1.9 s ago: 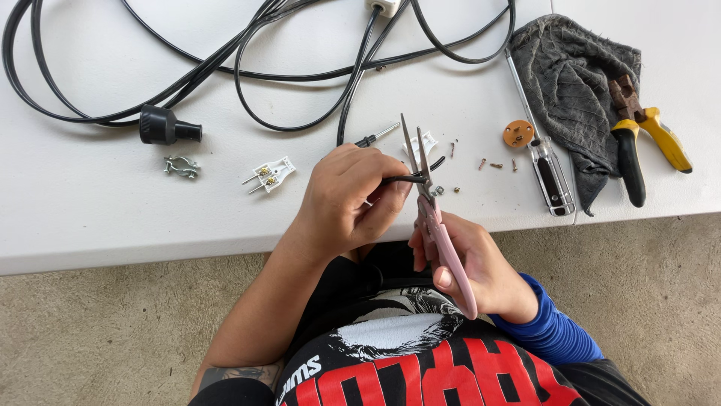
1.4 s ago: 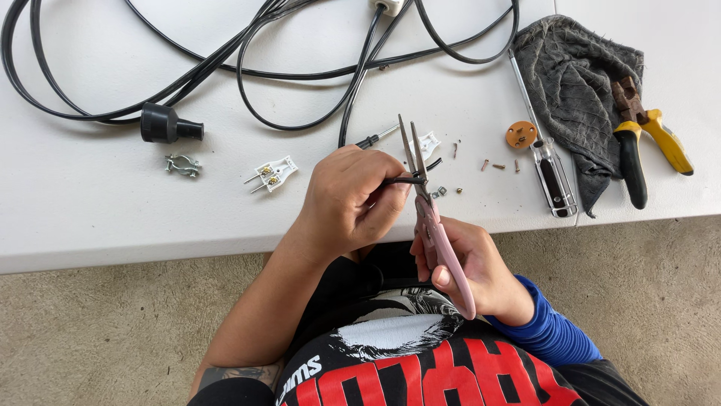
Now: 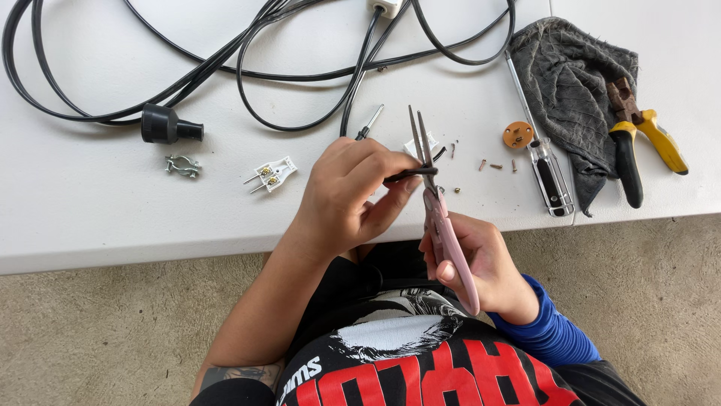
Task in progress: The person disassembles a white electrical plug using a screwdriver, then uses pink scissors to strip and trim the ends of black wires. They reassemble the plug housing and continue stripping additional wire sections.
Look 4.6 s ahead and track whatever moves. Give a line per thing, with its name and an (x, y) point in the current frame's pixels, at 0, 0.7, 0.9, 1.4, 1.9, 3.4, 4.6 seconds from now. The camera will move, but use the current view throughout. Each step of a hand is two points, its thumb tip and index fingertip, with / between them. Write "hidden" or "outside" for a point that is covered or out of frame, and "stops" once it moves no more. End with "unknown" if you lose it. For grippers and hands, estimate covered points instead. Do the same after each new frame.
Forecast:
pink-handled scissors: (438, 214) (432, 213) (432, 213) (430, 213) (430, 213) (568, 144) (589, 89)
black extension cord: (403, 174) (400, 167) (401, 166) (399, 166) (398, 167) (367, 140) (396, 165)
left hand: (414, 179)/(408, 170) (409, 165)/(399, 168) (411, 167)/(402, 172) (409, 167)/(403, 171) (409, 166)/(400, 172) (386, 138)/(379, 148) (414, 167)/(404, 168)
right hand: (441, 274)/(427, 250) (434, 274)/(416, 247) (436, 270)/(420, 250) (445, 273)/(419, 256) (437, 270)/(419, 255) (568, 182)/(592, 159) (433, 171)/(437, 161)

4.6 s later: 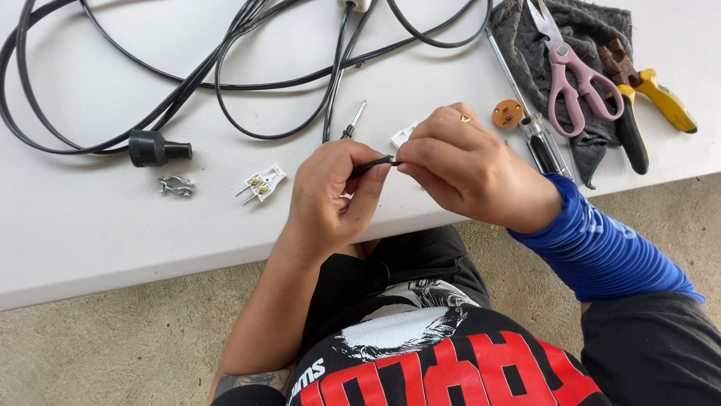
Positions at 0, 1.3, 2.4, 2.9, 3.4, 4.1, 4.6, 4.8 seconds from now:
black extension cord: (367, 167) (392, 174) (366, 165) (367, 170) (383, 171) (378, 175) stops
left hand: (387, 166)/(376, 168) (402, 179)/(397, 176) (379, 167)/(374, 171) (383, 170)/(381, 167) (389, 174)/(388, 172) (387, 176)/(387, 174) (387, 172)/(386, 172) (388, 170)/(388, 169)
right hand: (406, 168)/(407, 157) (438, 173)/(424, 152) (519, 107)/(519, 86) (443, 163)/(448, 125) (421, 168)/(431, 174) (428, 173)/(421, 170) (434, 169)/(434, 164) (443, 168)/(443, 165)

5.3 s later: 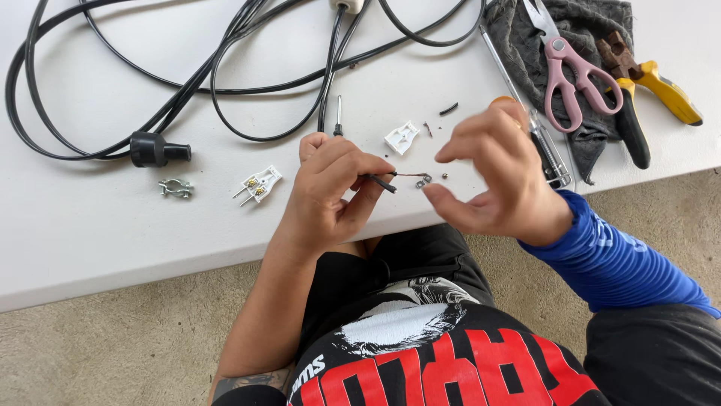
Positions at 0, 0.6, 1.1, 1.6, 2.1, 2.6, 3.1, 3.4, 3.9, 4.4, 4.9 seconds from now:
pink-handled scissors: (566, 61) (566, 61) (566, 61) (566, 61) (566, 61) (567, 51) (614, 31) (458, 192) (422, 200) (429, 199) (429, 201)
black extension cord: (374, 178) (374, 178) (376, 173) (386, 175) (390, 159) (374, 148) (342, 118) (309, 125) (343, 131) (360, 132) (352, 159)
left hand: (380, 179)/(386, 176) (389, 172)/(386, 177) (391, 175)/(388, 178) (402, 184)/(402, 174) (387, 161)/(388, 167) (364, 147)/(368, 163) (329, 121)/(340, 142) (292, 128)/(306, 140) (323, 131)/(338, 151) (345, 132)/(356, 156) (371, 150)/(380, 163)
right hand: (435, 181)/(446, 159) (431, 183)/(435, 173) (429, 174)/(437, 170) (416, 189)/(419, 165) (413, 156)/(408, 146) (570, 92)/(604, 92) (578, 99)/(630, 94) (473, 258)/(448, 228) (424, 253)/(425, 228) (433, 260)/(431, 231) (440, 263)/(430, 233)

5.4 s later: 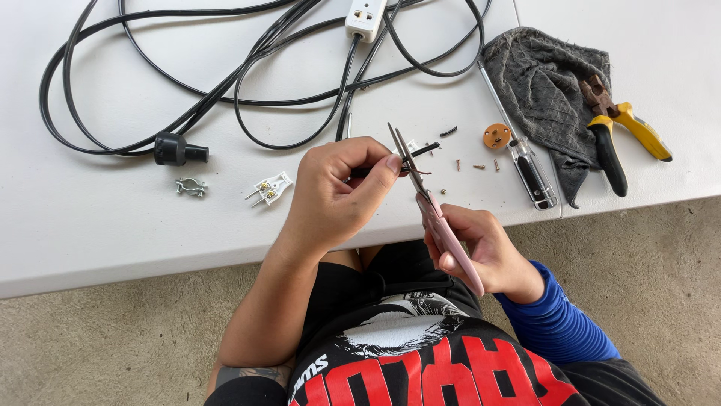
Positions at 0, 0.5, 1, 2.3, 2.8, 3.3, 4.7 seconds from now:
left hand: (397, 163)/(398, 177) (397, 159)/(398, 176) (397, 160)/(398, 178) (400, 166)/(387, 169) (398, 171)/(390, 170) (396, 169)/(385, 173) (398, 182)/(391, 175)

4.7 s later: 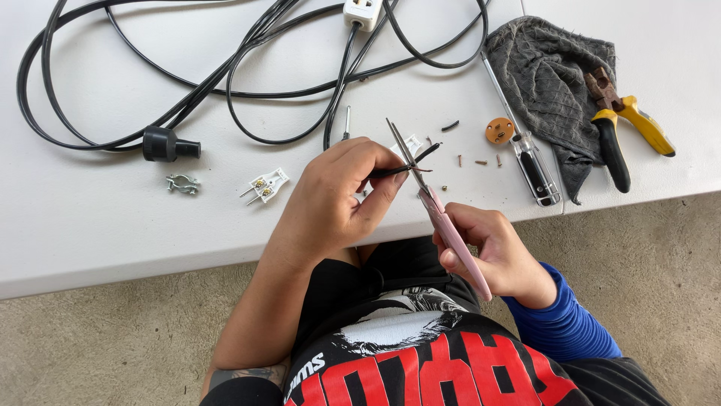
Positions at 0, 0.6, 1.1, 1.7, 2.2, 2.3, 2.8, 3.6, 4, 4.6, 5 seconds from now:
black extension cord: (388, 171) (390, 172) (389, 172) (388, 171) (387, 174) (387, 174) (386, 174) (386, 172) (392, 175) (404, 180) (405, 180)
right hand: (440, 260)/(442, 246) (440, 259)/(439, 244) (441, 259)/(437, 244) (433, 257)/(432, 242) (431, 257)/(432, 241) (434, 259)/(431, 242) (434, 256)/(429, 243) (429, 250)/(430, 242) (441, 259)/(429, 242) (440, 259)/(433, 243) (454, 260)/(438, 250)

